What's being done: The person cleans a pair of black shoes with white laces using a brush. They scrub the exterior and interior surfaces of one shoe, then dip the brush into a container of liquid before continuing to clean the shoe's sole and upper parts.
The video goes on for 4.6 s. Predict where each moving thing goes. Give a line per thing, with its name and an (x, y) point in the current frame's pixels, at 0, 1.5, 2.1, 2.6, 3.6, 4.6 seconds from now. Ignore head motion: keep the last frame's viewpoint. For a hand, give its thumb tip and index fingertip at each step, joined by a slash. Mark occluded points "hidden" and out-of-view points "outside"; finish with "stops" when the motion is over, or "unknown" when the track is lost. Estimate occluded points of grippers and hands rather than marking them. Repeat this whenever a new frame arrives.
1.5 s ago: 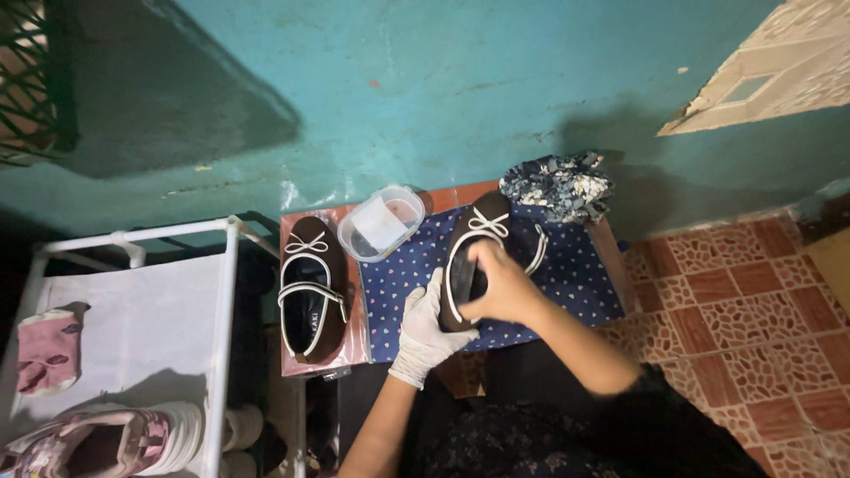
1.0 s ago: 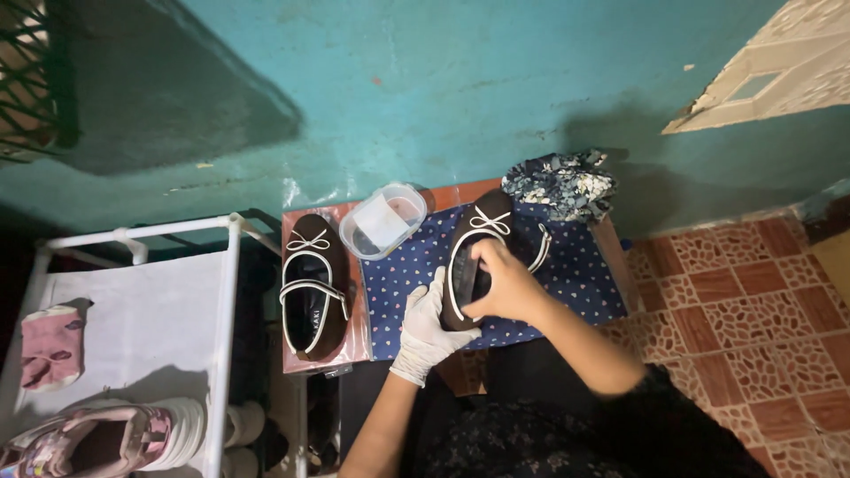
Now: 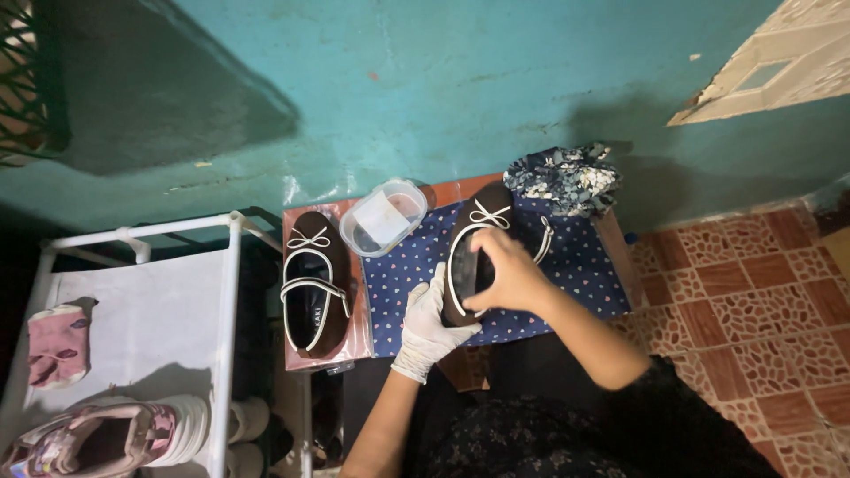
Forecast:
small shoe brush: (466, 270) (470, 254) (481, 243) (506, 262) (488, 288) (495, 249)
left hand: (477, 333)/(440, 264) (473, 325)/(438, 260) (474, 322)/(443, 263) (460, 317)/(444, 263) (476, 303)/(449, 263) (469, 308)/(475, 294)
right hand: (466, 307)/(473, 249) (468, 289)/(490, 239) (477, 277)/(507, 222) (500, 296)/(530, 233) (478, 320)/(497, 265) (478, 278)/(496, 223)

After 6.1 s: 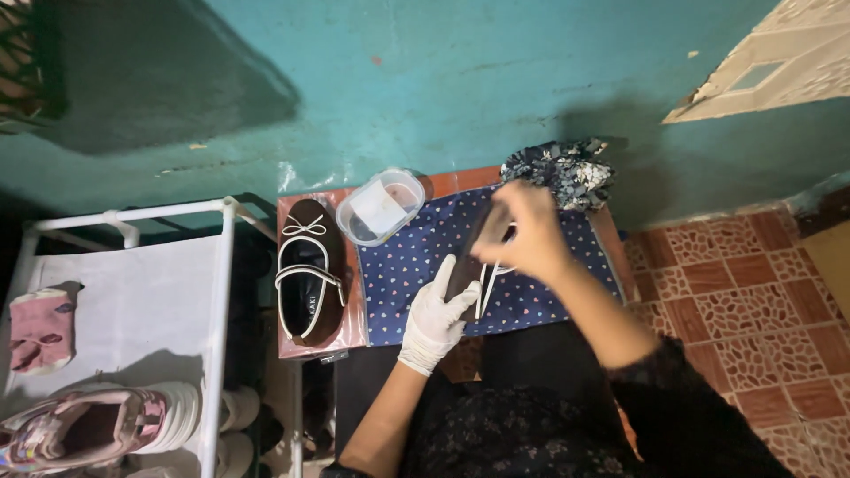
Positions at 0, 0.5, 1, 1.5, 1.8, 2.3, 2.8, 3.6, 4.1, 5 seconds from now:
dark shoe with white bow: (479, 246) (488, 246) (496, 241) (503, 245) (505, 245) (488, 264) (483, 265) (490, 250) stops
small shoe brush: (493, 226) (513, 193) (518, 191) (549, 168) (539, 174) (503, 232) (493, 234) (544, 196) (536, 200) (544, 195)
left hand: (470, 299)/(464, 269) (462, 302)/(483, 291) (460, 304)/(485, 293) (461, 304)/(486, 293) (482, 304)/(490, 292) (496, 306)/(470, 263) (474, 303)/(470, 272) (466, 306)/(451, 269) (477, 309)/(454, 257) (473, 310)/(449, 260)
right hand: (476, 249)/(488, 203) (492, 213)/(523, 164) (494, 207)/(527, 162) (523, 183)/(564, 151) (516, 192)/(556, 159) (487, 246)/(513, 208) (474, 251)/(495, 209) (522, 196)/(559, 172) (511, 212)/(550, 175) (519, 208)/(561, 168)

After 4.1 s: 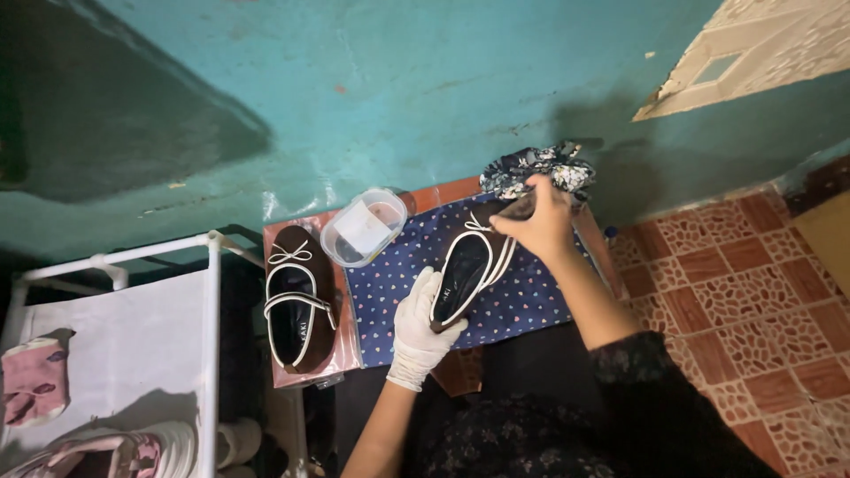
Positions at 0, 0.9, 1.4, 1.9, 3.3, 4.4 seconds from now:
small shoe brush: (517, 208) (524, 203) (502, 259) (508, 265) (482, 290) (479, 290)
left hand: (468, 322)/(440, 273) (465, 323)/(436, 275) (470, 319)/(439, 273) (471, 326)/(463, 289) (476, 322)/(453, 278) (473, 323)/(449, 278)
right hand: (493, 222)/(528, 183) (501, 218)/(538, 175) (488, 289)/(508, 230) (492, 291)/(517, 239) (478, 318)/(490, 271) (471, 324)/(479, 265)

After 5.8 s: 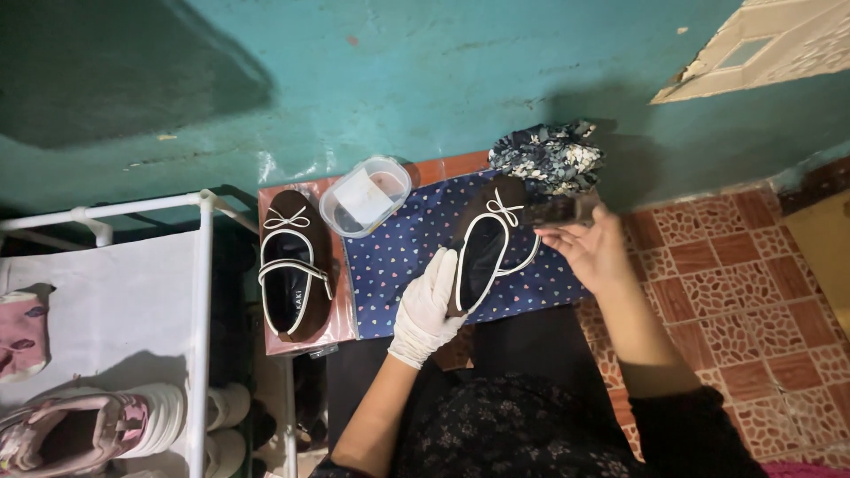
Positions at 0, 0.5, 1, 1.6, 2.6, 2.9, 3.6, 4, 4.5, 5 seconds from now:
small shoe brush: (558, 210) (490, 259) (486, 262) (481, 267) (475, 275) (474, 275) stops
right hand: (601, 201)/(568, 205) (477, 291)/(495, 242) (480, 294)/(491, 234) (470, 299)/(487, 241) (473, 300)/(469, 248) (465, 302)/(466, 265) (470, 301)/(471, 258) (462, 304)/(471, 258) (458, 298)/(464, 258) (459, 302)/(467, 249)

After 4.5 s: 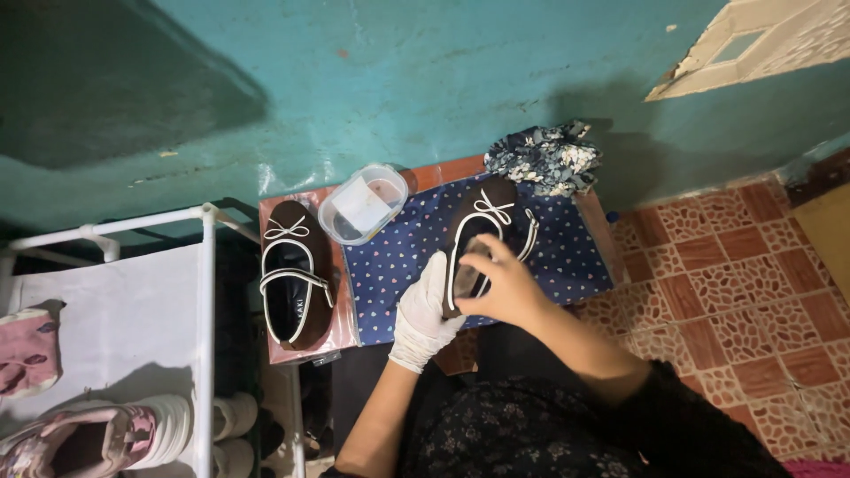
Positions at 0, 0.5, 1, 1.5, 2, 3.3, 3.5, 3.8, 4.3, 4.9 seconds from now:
small shoe brush: (469, 271) (466, 274) (464, 271) (466, 267) (463, 271) (467, 254) (464, 267) (465, 254) (499, 212) (483, 236)
right hand: (457, 302)/(460, 262) (458, 305)/(463, 253) (457, 304)/(461, 253) (460, 302)/(457, 242) (462, 303)/(447, 239) (468, 285)/(462, 226) (462, 305)/(454, 239) (459, 287)/(457, 223) (498, 231)/(534, 182) (468, 273)/(494, 205)

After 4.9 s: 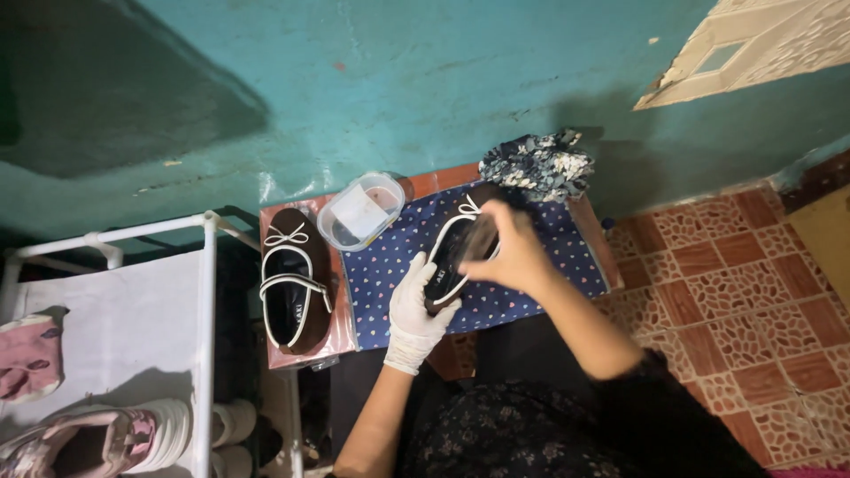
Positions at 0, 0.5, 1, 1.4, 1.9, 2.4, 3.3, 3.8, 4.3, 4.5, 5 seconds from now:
dark shoe with white bow: (464, 246) (468, 246) (468, 247) (475, 250) (474, 250) (474, 246) (455, 240) (449, 248) (451, 244) (454, 246) (446, 244)
small shoe brush: (478, 240) (503, 254) (501, 247) (500, 241) (503, 236) (495, 259) (486, 231) (489, 226) (525, 200) (498, 227) (515, 213)
left hand: (459, 300)/(432, 264) (459, 299)/(444, 278) (464, 304)/(457, 297) (460, 303)/(468, 295) (459, 303)/(467, 293) (460, 302)/(455, 274) (452, 292)/(407, 264) (447, 292)/(403, 263) (443, 299)/(403, 263) (441, 297)/(404, 261) (424, 275)/(400, 263)
right hand: (464, 277)/(488, 210) (500, 285)/(520, 217) (496, 281)/(510, 217) (483, 265)/(514, 211) (481, 257)/(518, 207) (475, 289)/(505, 230) (465, 259)/(509, 206) (474, 264)/(509, 198) (502, 221)/(551, 174) (483, 254)/(518, 197) (491, 233)/(543, 193)

